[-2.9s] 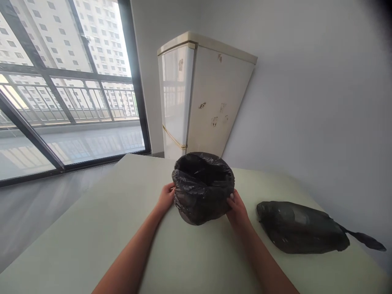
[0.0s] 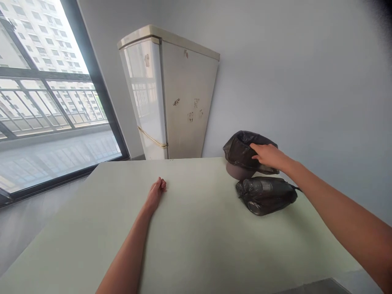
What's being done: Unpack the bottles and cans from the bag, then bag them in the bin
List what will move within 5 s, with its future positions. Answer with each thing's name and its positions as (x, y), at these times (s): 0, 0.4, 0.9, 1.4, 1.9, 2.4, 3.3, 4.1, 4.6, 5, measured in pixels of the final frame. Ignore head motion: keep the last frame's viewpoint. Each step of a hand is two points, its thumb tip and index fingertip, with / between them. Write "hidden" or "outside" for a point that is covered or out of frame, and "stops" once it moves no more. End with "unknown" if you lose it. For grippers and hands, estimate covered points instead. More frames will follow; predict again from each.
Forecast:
small bin with black liner: (246, 154) (255, 156) stops
black plastic bag: (266, 195) (266, 195) (245, 205) (196, 186) (200, 185) (204, 186) (207, 184) (201, 185) (203, 185) (200, 183)
left hand: (160, 178)/(162, 189) (169, 184)/(163, 195) (175, 190)/(179, 187) (174, 189)/(176, 187) (181, 194)/(184, 187) (184, 198)/(186, 198) (188, 203)/(195, 200) (162, 191)/(167, 183) (166, 181)/(168, 182) (172, 182)/(173, 189)
right hand: (255, 155)/(252, 153) (298, 159)/(297, 159) (265, 204)/(270, 201) (205, 194)/(209, 190) (204, 203)/(200, 189) (203, 203)/(203, 200) (207, 201)/(210, 202) (228, 184)/(227, 186) (229, 189)/(233, 179) (213, 199)/(207, 199)

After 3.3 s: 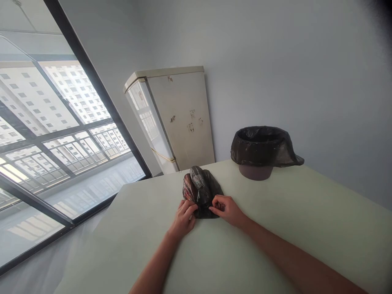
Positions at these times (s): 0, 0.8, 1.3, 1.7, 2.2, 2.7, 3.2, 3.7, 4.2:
black plastic bag: (202, 191) (198, 192) (200, 192) (199, 191) (198, 192) (196, 195) stops
clear bottle with teal cap: hidden hidden hidden hidden hidden (209, 192) (211, 193) (211, 193) (219, 191)
left hand: (193, 213)/(199, 209) (169, 203)/(171, 195) (171, 193)/(175, 194) (176, 193)/(179, 200) (181, 196)/(180, 200) (175, 194)/(176, 196) (170, 195)/(172, 207) (171, 196)/(171, 209) (193, 210)/(194, 206)
right hand: (210, 209)/(215, 209) (232, 188)/(232, 190) (235, 193)/(237, 182) (218, 206)/(210, 207) (219, 202)/(209, 191) (219, 199)/(217, 199) (217, 203)/(219, 197) (217, 204)/(216, 199) (228, 190)/(226, 185)

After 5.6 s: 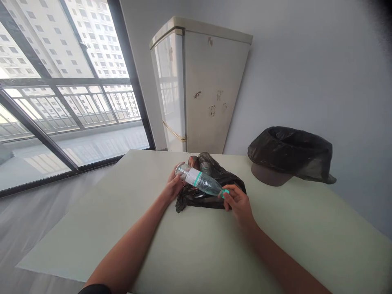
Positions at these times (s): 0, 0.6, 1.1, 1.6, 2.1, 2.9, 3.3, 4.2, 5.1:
black plastic bag: (211, 184) (211, 184) (211, 184) (211, 184) (211, 184) (212, 181) (212, 180) (206, 176) (206, 185)
clear bottle with teal cap: (202, 181) (172, 153) (168, 158) (165, 161) (141, 157) (137, 156) stops
clear bottle with teal cap: (208, 172) (208, 172) (208, 172) (208, 172) (208, 172) (208, 172) (205, 173) (219, 200) (139, 178)
left hand: (179, 175)/(184, 164) (167, 167)/(169, 162) unknown
right hand: (223, 192)/(223, 190) (221, 193)/(216, 191) (220, 195)/(215, 198) (219, 197)/(215, 201) (216, 199)/(215, 207) (217, 199)/(210, 189) (216, 201)/(207, 193) (238, 196)/(236, 191) (209, 210)/(206, 211)

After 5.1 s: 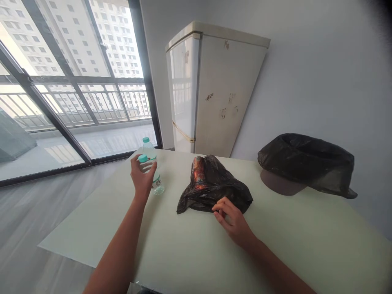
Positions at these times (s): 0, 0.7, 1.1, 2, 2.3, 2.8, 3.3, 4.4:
clear bottle with teal cap: (151, 175) (133, 178) stops
left hand: (157, 163)/(145, 156) (133, 161)/(121, 154) (131, 160)/(124, 157) (128, 163)/(114, 161) (181, 178)/(178, 172) (198, 183)/(202, 176) (199, 186)/(202, 184) (202, 195)/(206, 187)
right hand: (217, 213)/(213, 213) (215, 214)/(214, 219) (214, 215)/(214, 220) (215, 212)/(214, 218) (218, 206)/(214, 207) (218, 204)/(212, 198) (218, 199)/(218, 199) (224, 196)/(224, 197)

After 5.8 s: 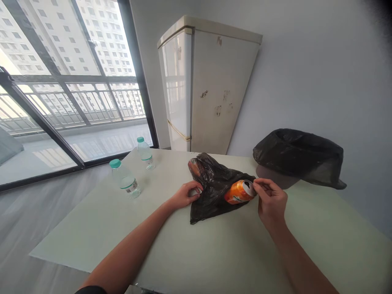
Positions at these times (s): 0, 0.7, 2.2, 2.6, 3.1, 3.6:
black plastic bag: (214, 188) (218, 179) (216, 187) stops
orange soda can: (240, 192) (213, 207) (174, 169) (172, 168) (174, 166) (174, 163)
left hand: (202, 195)/(203, 191) (198, 207)/(211, 195) (179, 175)/(168, 170) (176, 177)/(167, 173) (175, 179)/(170, 175) (176, 177)/(172, 175)
right hand: (253, 183)/(255, 182) (228, 195)/(229, 194) (225, 195)/(226, 195) (221, 200)/(223, 202) (219, 203)/(221, 205) (222, 203)/(222, 205)

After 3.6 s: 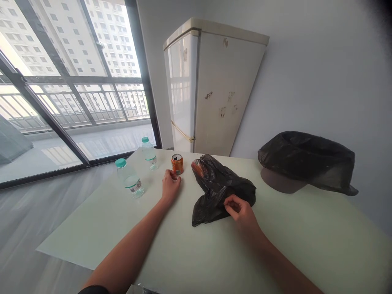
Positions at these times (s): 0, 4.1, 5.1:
black plastic bag: (220, 189) (235, 221) (226, 221)
orange soda can: (198, 169) (196, 204) (168, 188)
left hand: (179, 178)/(175, 175) (215, 223)/(219, 214) (211, 206)/(215, 198)
right hand: (225, 206)/(226, 207) (197, 197)/(196, 184) (209, 180)/(206, 177)

